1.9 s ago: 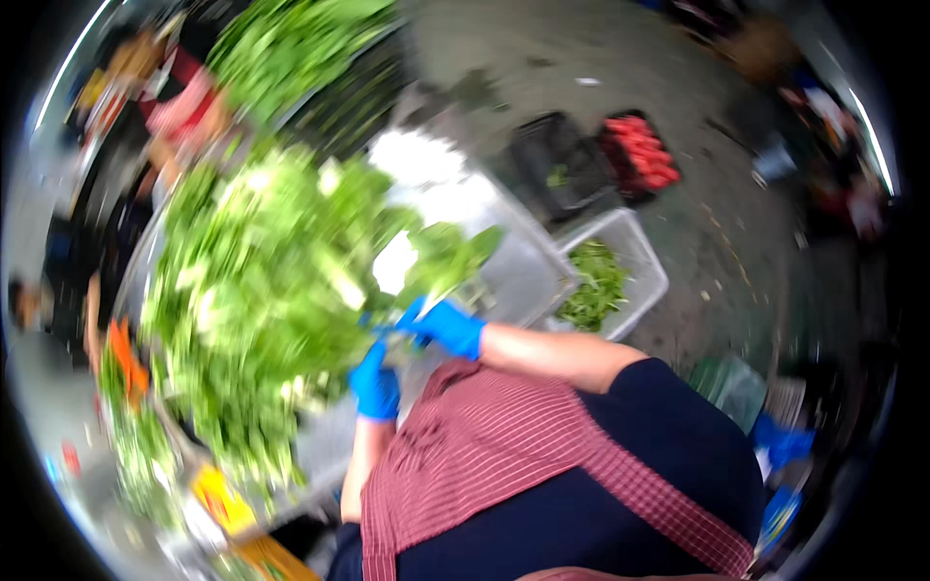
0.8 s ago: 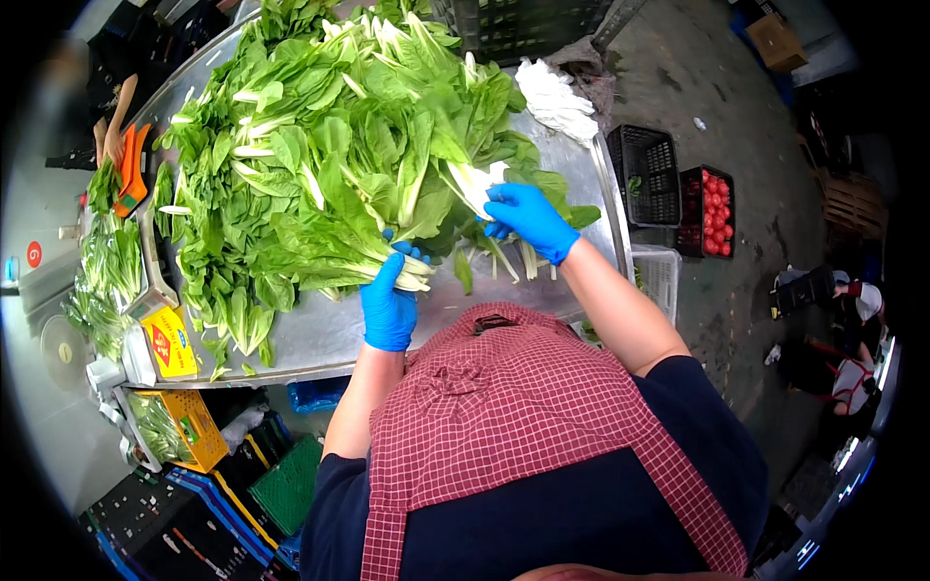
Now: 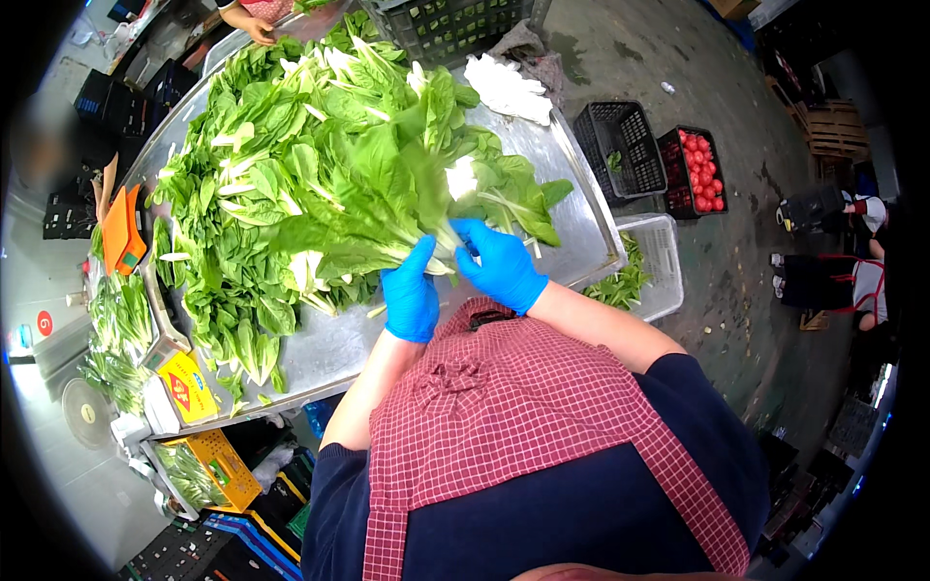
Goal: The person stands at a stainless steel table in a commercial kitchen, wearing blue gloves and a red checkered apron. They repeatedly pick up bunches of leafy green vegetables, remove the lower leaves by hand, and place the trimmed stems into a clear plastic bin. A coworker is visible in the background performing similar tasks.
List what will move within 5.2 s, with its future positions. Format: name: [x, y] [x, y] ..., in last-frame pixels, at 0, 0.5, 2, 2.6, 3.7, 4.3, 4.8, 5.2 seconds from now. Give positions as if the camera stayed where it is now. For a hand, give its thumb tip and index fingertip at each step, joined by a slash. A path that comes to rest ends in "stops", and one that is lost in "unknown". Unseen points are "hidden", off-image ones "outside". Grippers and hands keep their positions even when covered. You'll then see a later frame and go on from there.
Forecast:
bunch of bok choy: [363, 232] [358, 210] [278, 334] hidden [293, 344] stops
bunch of bok choy: hidden hidden hidden [409, 113] [433, 115] [449, 172] [460, 194] [415, 196]
bok choy plant: [400, 189] [364, 196] hidden hidden hidden hidden hidden hidden
left hand: [426, 242]/[414, 222] [407, 245]/[403, 222] [318, 364]/[315, 358] [360, 255]/[352, 234] [378, 256]/[364, 237] [439, 215]/[439, 207] [457, 232]/[453, 213] [446, 237]/[443, 221]
right hand: [457, 250]/[456, 228] [460, 244]/[454, 237] [435, 188]/[436, 191] [401, 166]/[411, 162] [406, 165]/[411, 162] [459, 228]/[458, 219] [482, 244]/[480, 221] [468, 243]/[463, 220]

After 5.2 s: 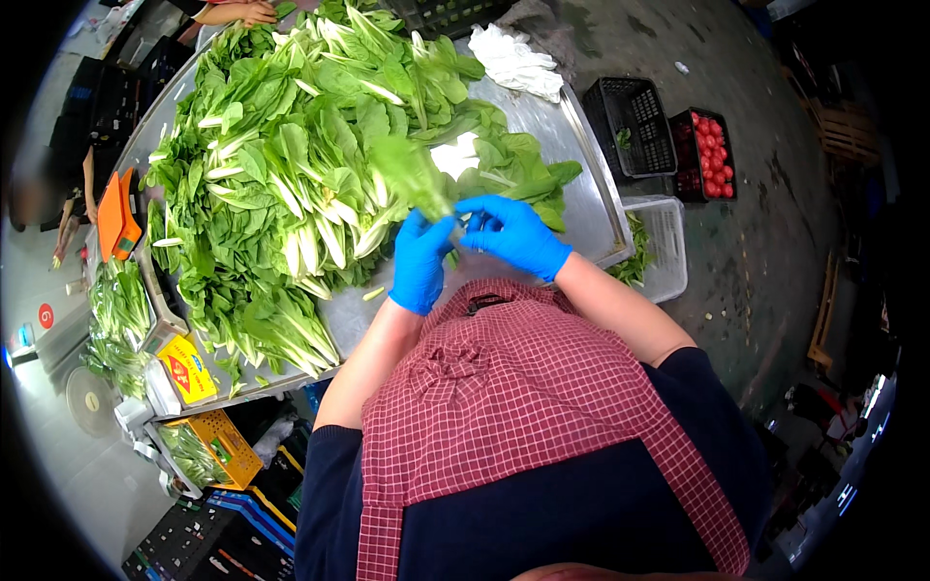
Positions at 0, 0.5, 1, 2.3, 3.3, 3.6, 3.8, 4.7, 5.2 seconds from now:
bunch of bok choy: [413, 177] [359, 192] [373, 168] [390, 179] [324, 275] [322, 285] [319, 286] [306, 310] [314, 335]
bok choy plant: hidden [422, 86] [453, 114] [417, 169] hidden hidden hidden hidden hidden
bok choy plant: hidden hidden hidden hidden [395, 146] [401, 135] [417, 124] hidden hidden
left hand: [446, 221]/[442, 204] [405, 221]/[399, 206] [415, 193]/[417, 183] [375, 222]/[386, 210] [364, 280]/[359, 266] [362, 291]/[357, 279] [357, 292]/[353, 278] [349, 301]/[351, 290] [360, 326]/[358, 318]
right hand: [469, 229]/[464, 203] [420, 129]/[430, 121] [454, 168]/[440, 163] [410, 226]/[416, 234] [391, 206]/[409, 188] [398, 190]/[419, 175] [424, 176]/[425, 171] [391, 214]/[391, 197] [407, 193]/[405, 187]

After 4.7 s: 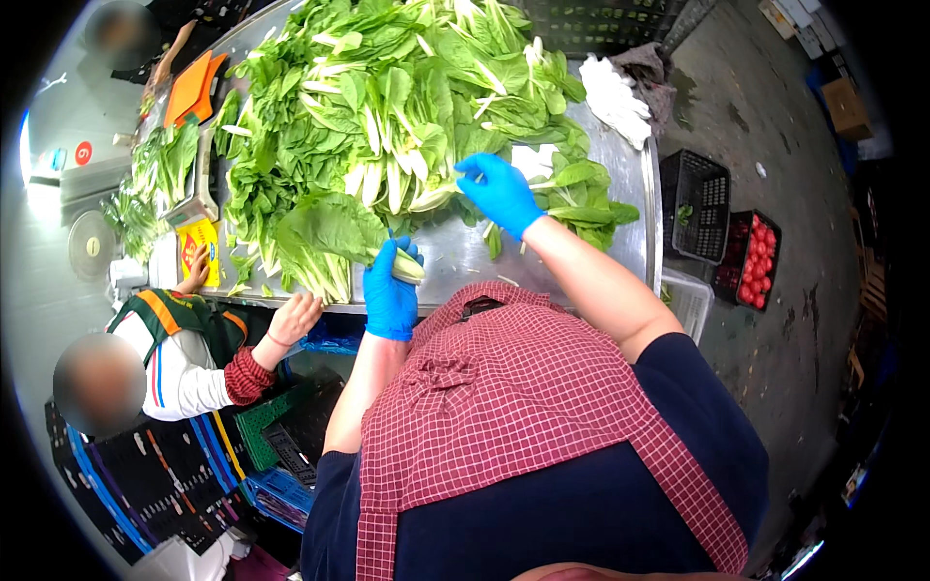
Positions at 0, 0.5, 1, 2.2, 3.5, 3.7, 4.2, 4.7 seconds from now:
bunch of bok choy: [346, 237] [343, 263] [409, 199] [381, 195] [364, 182] [320, 183] [356, 177] [458, 217]
bok choy plant: hidden hidden hidden [479, 119] [394, 148] [330, 157] hidden hidden
bok choy plant: hidden hidden hidden hidden hidden [444, 124] [465, 103] [453, 108]
left hand: [389, 244]/[394, 237] [389, 272]/[389, 265] [437, 233]/[435, 216] [421, 215]/[419, 200] [364, 239]/[391, 221] [338, 259]/[371, 226] [391, 240]/[393, 206] [395, 227]/[406, 204]
right hand: [458, 185]/[463, 171] [479, 173]/[478, 168] [460, 251]/[458, 246] [490, 194]/[497, 191] [432, 170]/[445, 167] [443, 167]/[449, 167] [494, 170]/[492, 162] [467, 205]/[450, 189]

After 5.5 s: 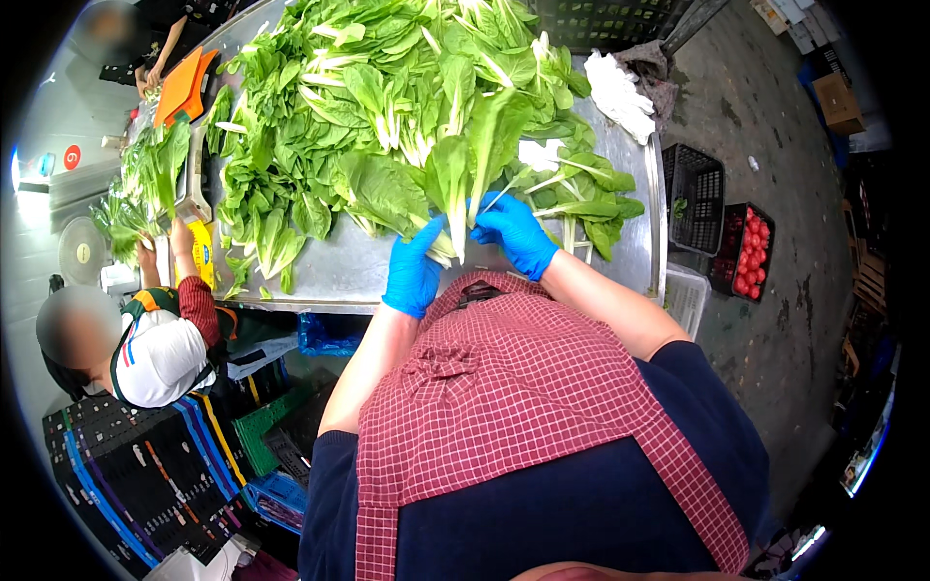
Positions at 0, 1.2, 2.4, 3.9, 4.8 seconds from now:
bunch of bok choy: [414, 192] [349, 171] [385, 168] [300, 252] [300, 252]
bunch of bok choy: hidden hidden hidden [433, 180] [381, 222]
left hand: [437, 225]/[435, 207] [398, 182]/[391, 170] [434, 205]/[421, 183] [399, 265]/[391, 248] [420, 224]/[421, 213]
right hand: [479, 217]/[473, 205] [489, 209]/[480, 198] [455, 240]/[464, 228] [469, 238]/[469, 236] [469, 149]/[467, 154]

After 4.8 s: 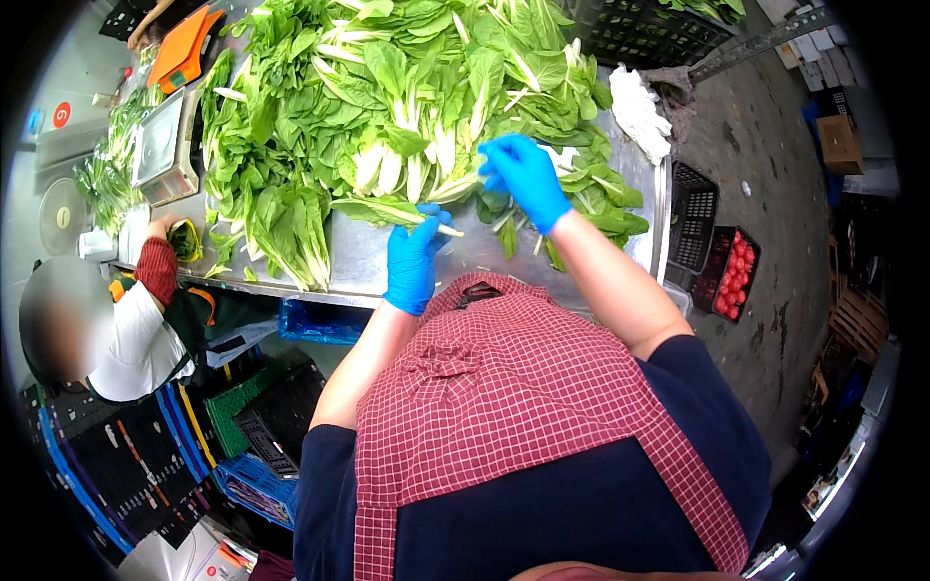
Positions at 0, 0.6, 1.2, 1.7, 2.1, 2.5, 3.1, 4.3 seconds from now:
bunch of bok choy: [389, 214] [406, 192] [419, 187] [398, 210] [381, 203] [385, 201] [402, 196] [407, 190]
bok choy plant: hidden hidden hidden [452, 123] [447, 115] [461, 112] [477, 128] [415, 181]
left hand: [431, 220]/[433, 208] [453, 208]/[456, 196] [452, 214]/[452, 194] [448, 219]/[451, 200] [425, 215]/[427, 198] [422, 212]/[430, 198] [452, 210]/[452, 195] [437, 216]/[459, 206]
right hand: [492, 147]/[486, 152] [513, 159]/[513, 160] [496, 216]/[492, 212] [510, 195]/[502, 192] [447, 174]/[464, 161] [480, 157]/[483, 161] [492, 211]/[502, 190] [470, 251]/[467, 210]

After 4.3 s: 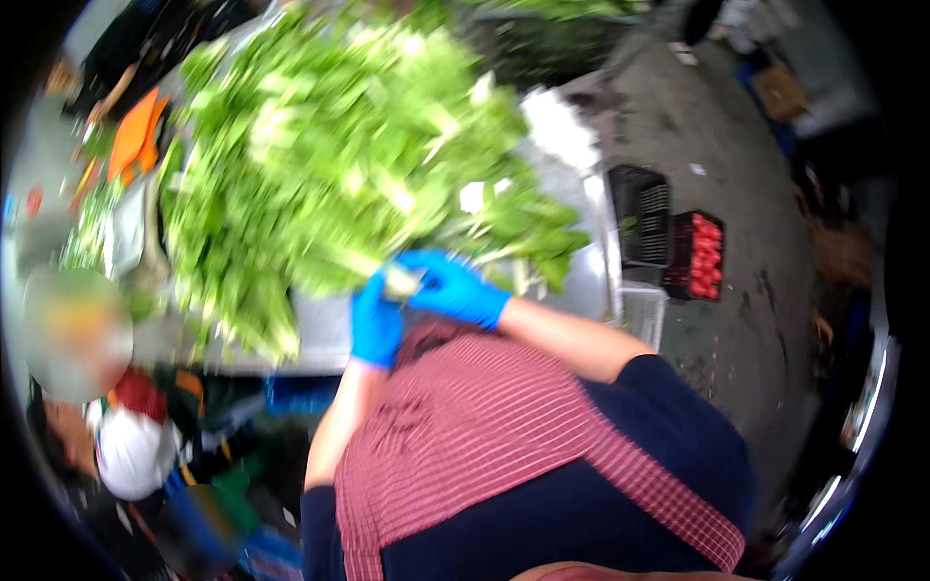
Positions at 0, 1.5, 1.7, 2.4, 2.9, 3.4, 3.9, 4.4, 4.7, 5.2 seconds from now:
bunch of bok choy: [346, 259] [352, 241] [358, 244] [322, 263] [327, 267] [335, 188] hidden hidden hidden hidden
left hand: [377, 277]/[397, 263] [396, 273]/[382, 252] [394, 276]/[387, 255] [362, 268]/[372, 259] [376, 273]/[366, 254] [391, 216]/[409, 216] [499, 205]/[516, 213] [515, 207]/[530, 218] [516, 210]/[532, 220] [525, 216]/[540, 225]
right hand: [413, 302]/[403, 265] [405, 293]/[407, 268] [409, 290]/[406, 273] [453, 235]/[443, 243] [412, 206]/[417, 202] [417, 246]/[411, 231] [363, 216]/[359, 205] [380, 204]/[379, 196] [387, 206]/[387, 199] [440, 192]/[449, 194]

